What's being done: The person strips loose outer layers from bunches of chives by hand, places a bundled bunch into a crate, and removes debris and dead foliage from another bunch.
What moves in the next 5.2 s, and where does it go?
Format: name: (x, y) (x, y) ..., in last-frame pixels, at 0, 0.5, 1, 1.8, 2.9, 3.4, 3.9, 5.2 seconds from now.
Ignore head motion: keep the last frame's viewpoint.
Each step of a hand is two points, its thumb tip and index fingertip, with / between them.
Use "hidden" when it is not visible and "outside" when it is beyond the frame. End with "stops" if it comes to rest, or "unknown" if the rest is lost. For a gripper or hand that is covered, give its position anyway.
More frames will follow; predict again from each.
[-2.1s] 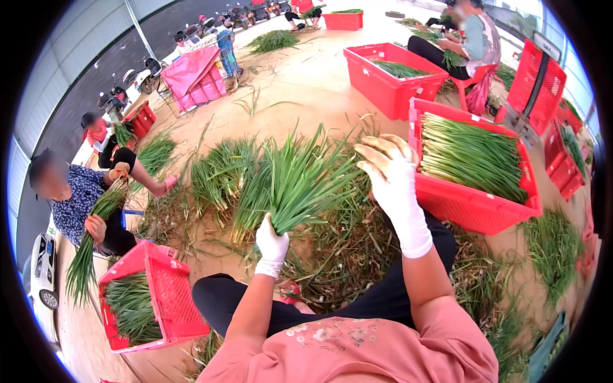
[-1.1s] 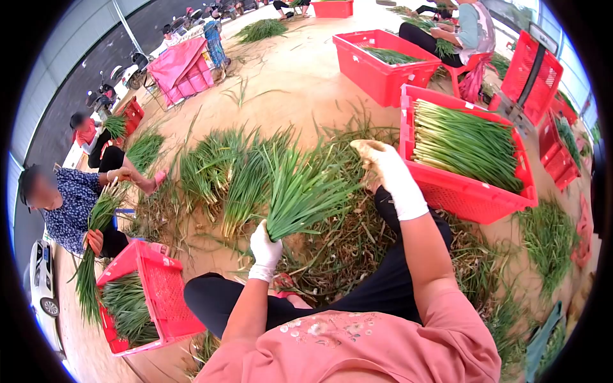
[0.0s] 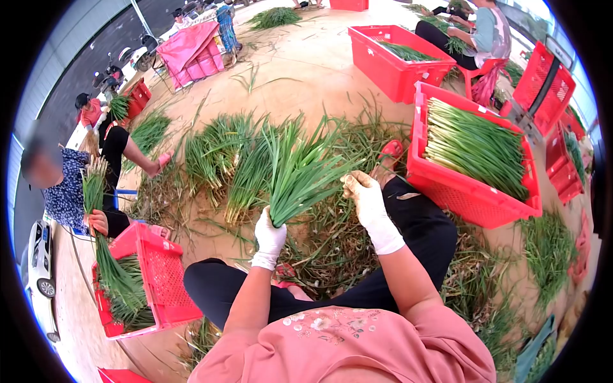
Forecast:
bunch of green chives: (295, 187) (294, 183) (293, 182) (296, 183) (311, 189) (313, 196) (311, 193) (313, 217)
right hand: (345, 180)/(345, 177) (349, 176)/(343, 171) (360, 177)/(367, 180) (310, 209)/(311, 201) (340, 168)/(340, 170) (355, 161)/(353, 164) (363, 159)/(363, 152) (367, 151)/(364, 156)

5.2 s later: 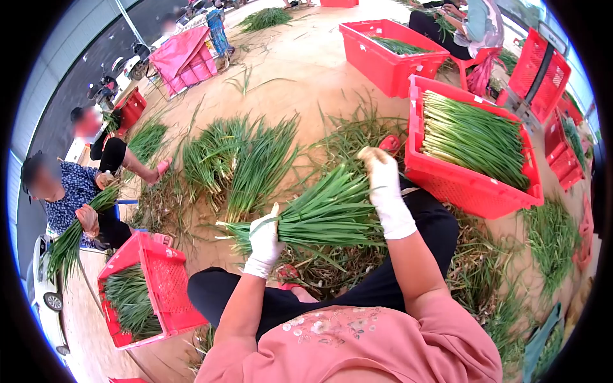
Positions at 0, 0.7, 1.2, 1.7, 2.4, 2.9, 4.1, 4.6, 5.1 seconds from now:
bunch of green chives: (311, 218) (309, 215) (311, 214) (317, 219) (246, 186) (243, 175) (282, 189) (277, 183) (293, 187)
left hand: (282, 229)/(277, 204) (281, 239)/(273, 205) (286, 235)/(275, 204) (291, 236)/(283, 208) (273, 218)/(267, 209) (274, 214)/(265, 200) (304, 226)/(303, 204) (294, 228)/(296, 201) (306, 231)/(307, 203)
right hand: (362, 149)/(360, 154) (361, 174)/(360, 168) (347, 182)/(349, 175) (356, 178)/(351, 168) (322, 228)/(327, 183) (276, 160)/(281, 151) (301, 184)/(302, 169) (392, 172)/(399, 172) (366, 140)/(363, 141)

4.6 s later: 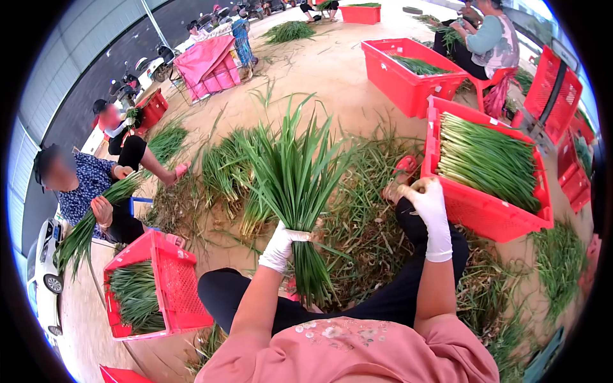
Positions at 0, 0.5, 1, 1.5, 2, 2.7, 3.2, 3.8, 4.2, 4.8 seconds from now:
bunch of green chives: (297, 196) (312, 201) (303, 202) (299, 200) (288, 201) (265, 200) (290, 195) (306, 203) (300, 207) (292, 212)
left hand: (310, 240)/(313, 214) (321, 244)/(323, 218) (310, 245)/(314, 225) (308, 247)/(311, 236) (300, 245)/(304, 234) (280, 210)/(282, 199) (283, 165)/(290, 166) (315, 270)/(315, 262) (297, 278)/(304, 271) (290, 281)/(293, 266)
right hand: (407, 192)/(413, 192) (384, 160)/(382, 161) (374, 180)/(368, 170) (369, 183)/(382, 152) (364, 179)/(360, 175) (322, 247)/(323, 214) (301, 248)/(294, 237) (331, 217)/(333, 210) (335, 189)/(334, 188) (321, 200)/(321, 200)

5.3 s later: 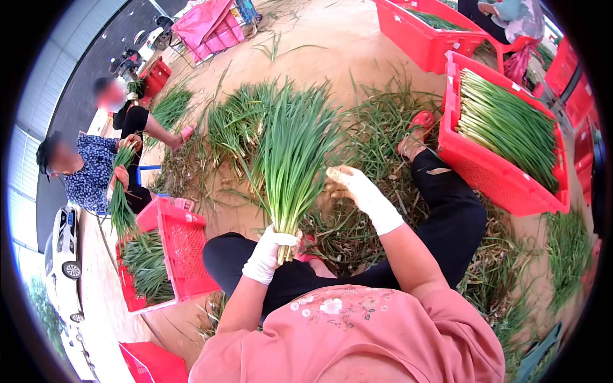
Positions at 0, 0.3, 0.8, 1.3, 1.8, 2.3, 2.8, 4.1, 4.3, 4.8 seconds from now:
bunch of green chives: (290, 172) (282, 165) (260, 178) (274, 164) (266, 168) (285, 157) (331, 175) (334, 181) stops
left hand: (296, 240)/(298, 228) (290, 225)/(291, 217) (271, 222)/(274, 221) (288, 218)/(290, 204) (276, 211)/(282, 200) (295, 227)/(290, 210) (317, 212)/(310, 199) (329, 214)/(339, 218) (325, 215)/(340, 219) (324, 213)/(342, 215)
right hand: (330, 170)/(327, 174) (310, 197)/(308, 198) (367, 150)/(366, 151) (318, 207)/(319, 184) (324, 221)/(328, 221) (297, 195)/(286, 194) (318, 204)/(315, 199) (347, 210)/(342, 212) (346, 203)/(339, 206) (347, 203)/(354, 211)

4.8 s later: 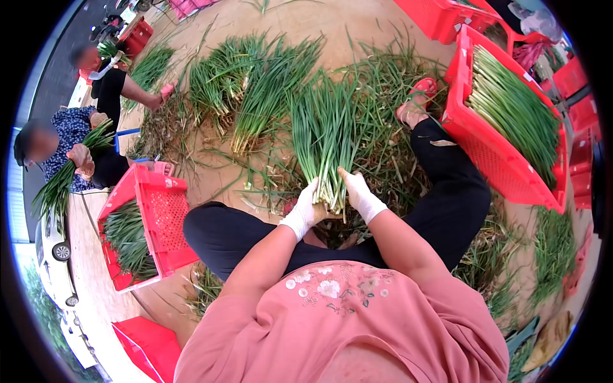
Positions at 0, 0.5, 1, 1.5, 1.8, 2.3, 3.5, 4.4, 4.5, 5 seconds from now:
bunch of green chives: (326, 144) (321, 142) (321, 141) (321, 141) (319, 141) (317, 140) (307, 137) (262, 73) (254, 68) (252, 70)
left hand: (316, 178)/(336, 180) (316, 178)/(334, 182) (322, 176)/(335, 182) (338, 186)/(342, 185) (336, 186)/(341, 184) (332, 178)/(338, 176) (323, 176)/(326, 174) (293, 102)/(251, 78) (292, 107)/(252, 83) (278, 96)/(269, 93)
right hand: (341, 168)/(348, 176) (331, 179)/(330, 181) (329, 178)/(332, 179) (339, 176)/(340, 179) (340, 176)/(336, 179) (336, 182)/(343, 182) (383, 117)/(385, 117) (273, 139)/(270, 113) (273, 140)/(269, 111) (292, 130)/(300, 101)

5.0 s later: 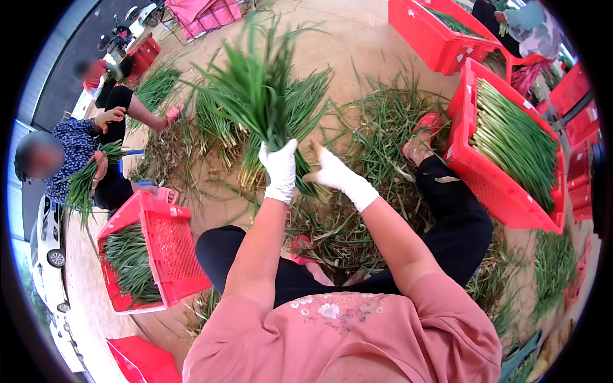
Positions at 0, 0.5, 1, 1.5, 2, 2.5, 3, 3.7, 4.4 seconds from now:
bunch of green chives: (268, 110) (268, 155) (272, 169) (277, 166) (276, 171) (272, 174) (275, 174) (270, 185) (262, 187)
left hand: (294, 139)/(284, 135) (223, 162)/(229, 158) (229, 173)/(233, 172) (225, 175)/(228, 174) (224, 178)/(227, 175) (221, 187)/(224, 183) (222, 183)/(228, 179) (213, 182)/(221, 182) (198, 189)/(203, 188)
right hand: (305, 172)/(312, 143) (326, 176)/(325, 176) (299, 249)/(302, 242) (389, 153)/(381, 158) (373, 151)/(373, 145) (463, 140)/(458, 144) (360, 156)/(359, 152) (427, 166)/(414, 171) (366, 197)/(367, 186)

